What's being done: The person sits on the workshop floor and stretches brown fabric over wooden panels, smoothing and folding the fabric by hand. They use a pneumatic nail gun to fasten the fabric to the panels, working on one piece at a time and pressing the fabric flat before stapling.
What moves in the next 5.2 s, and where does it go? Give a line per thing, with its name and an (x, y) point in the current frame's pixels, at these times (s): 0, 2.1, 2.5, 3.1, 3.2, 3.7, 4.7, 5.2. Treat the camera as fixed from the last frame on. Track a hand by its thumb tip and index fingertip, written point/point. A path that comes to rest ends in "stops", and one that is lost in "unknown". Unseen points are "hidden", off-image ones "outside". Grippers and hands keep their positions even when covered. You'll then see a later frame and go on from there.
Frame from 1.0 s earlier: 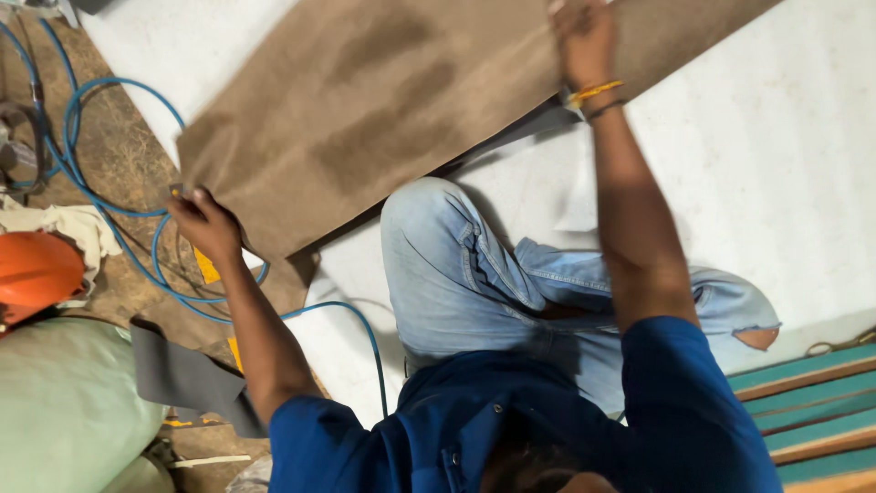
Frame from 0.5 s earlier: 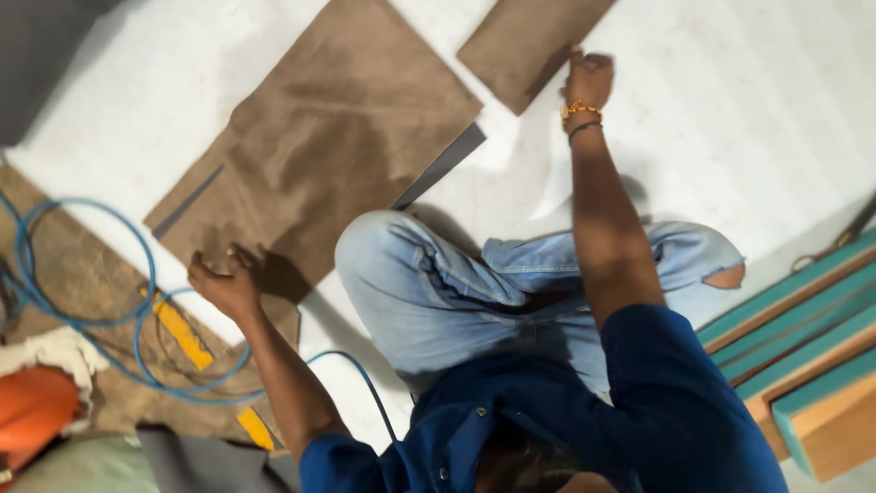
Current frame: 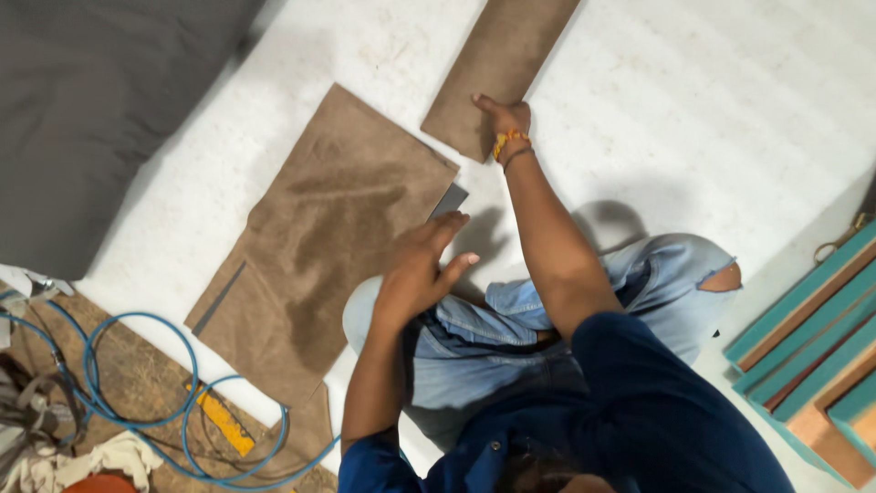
large irregular brown fabric piece: (326, 233) (326, 233) (325, 239) (298, 232) (272, 229) (261, 231) (242, 245) (208, 252)
brown fabric strip with grey backing: hidden hidden (332, 252) (332, 252) (332, 252) (332, 252) (332, 252) (284, 218)
brown fabric-covered panel: (500, 62) (789, 173) stops
left hand: (468, 259)/(456, 220) (325, 216)/(319, 203) (379, 266)/(364, 249) (340, 272)/(296, 254) (316, 260)/(272, 241) (239, 335)/(221, 371) (194, 313)/(185, 329) (223, 317)/(175, 338)

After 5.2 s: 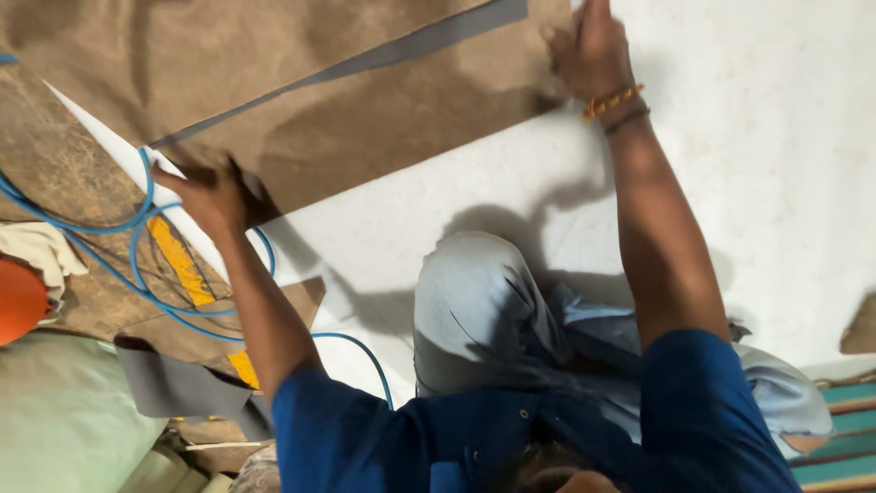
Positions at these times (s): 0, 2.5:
brown fabric strip with grey backing: (404, 123) (666, 56)
left hand: (220, 149)/(147, 150) (443, 109)/(437, 49)
right hand: (552, 22)/outside outside

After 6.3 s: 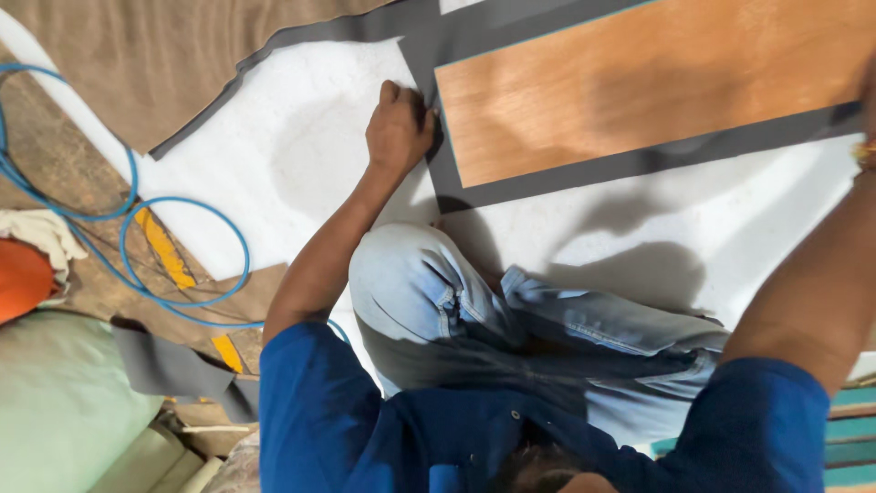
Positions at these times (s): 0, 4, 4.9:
brown fabric strip with grey backing: (657, 157) hidden (496, 153)
wooden panel with teal foam: hidden (536, 112) (504, 101)
left hand: (431, 114)/(414, 106) (694, 117)/(713, 63) (696, 83)/(707, 65)

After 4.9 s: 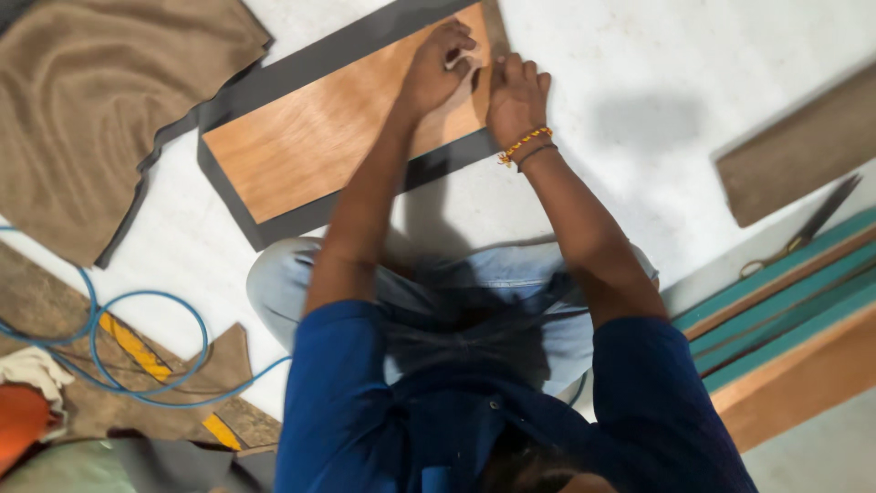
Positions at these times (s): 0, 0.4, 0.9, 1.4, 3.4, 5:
brown fabric strip with grey backing: (390, 171) (385, 185) (384, 186) (304, 217) (589, 158) (546, 136)
wooden panel with teal foam: (342, 120) (361, 116) (362, 115) (294, 123) (594, 140) (554, 119)
left hand: (473, 53)/(476, 38) (203, 159)/(184, 158) (227, 161)/(212, 166) (77, 123)/(70, 134) (520, 77)/outside (512, 60)/outside
right hand: (497, 86)/(494, 50) (504, 80)/(501, 49) (493, 74)/(498, 39) (463, 134)/(464, 123) outside outside/(600, 8)

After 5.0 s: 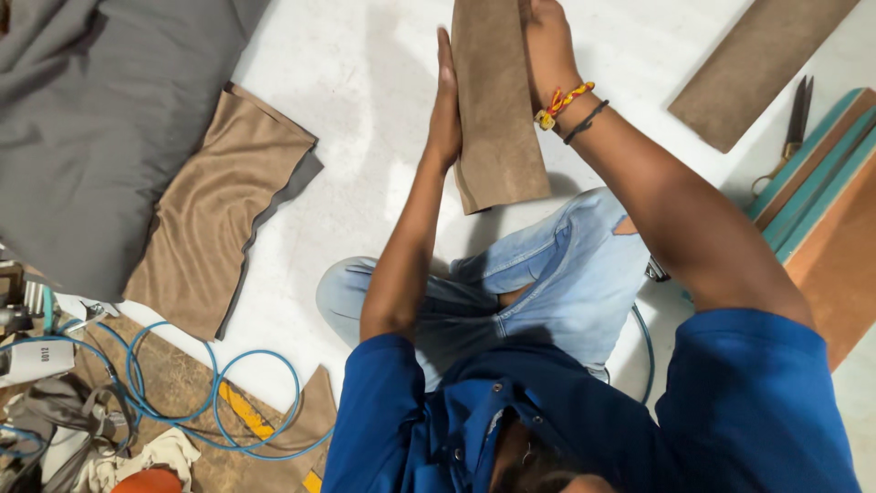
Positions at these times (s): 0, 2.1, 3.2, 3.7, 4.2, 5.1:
brown fabric strip with grey backing: (495, 103) (466, 112) (393, 173) hidden hidden (370, 134)
wooden panel with teal foam: (495, 89) (466, 99) (444, 135) hidden hidden (423, 119)
grey and red pneumatic nail gun: (657, 270) hidden hidden (659, 272) (669, 166) (483, 28)
left hand: (448, 55)/(443, 11) (430, 49)/(446, 36) (374, 104)/(376, 100) unknown

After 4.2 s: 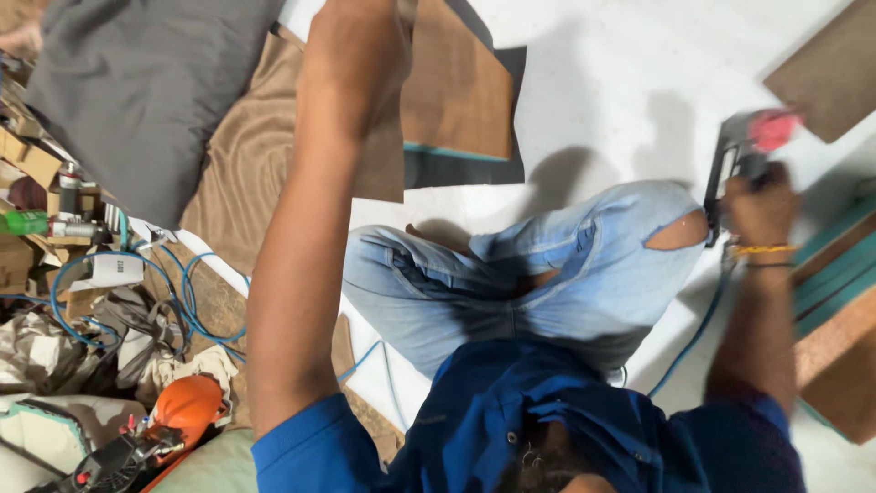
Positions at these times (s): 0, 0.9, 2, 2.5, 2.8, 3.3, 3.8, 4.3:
brown fabric strip with grey backing: hidden (383, 99) hidden hidden (534, 128) (496, 111) (479, 163) (430, 58)
wooden panel with teal foam: hidden (442, 85) hidden hidden (534, 121) (496, 104) (477, 124) (459, 143)
grey and red pneumatic nail gun: (746, 157) outside (592, 161) stops
right hand: (726, 179)/(747, 172) (516, 21)/outside (606, 73)/(603, 77) unknown

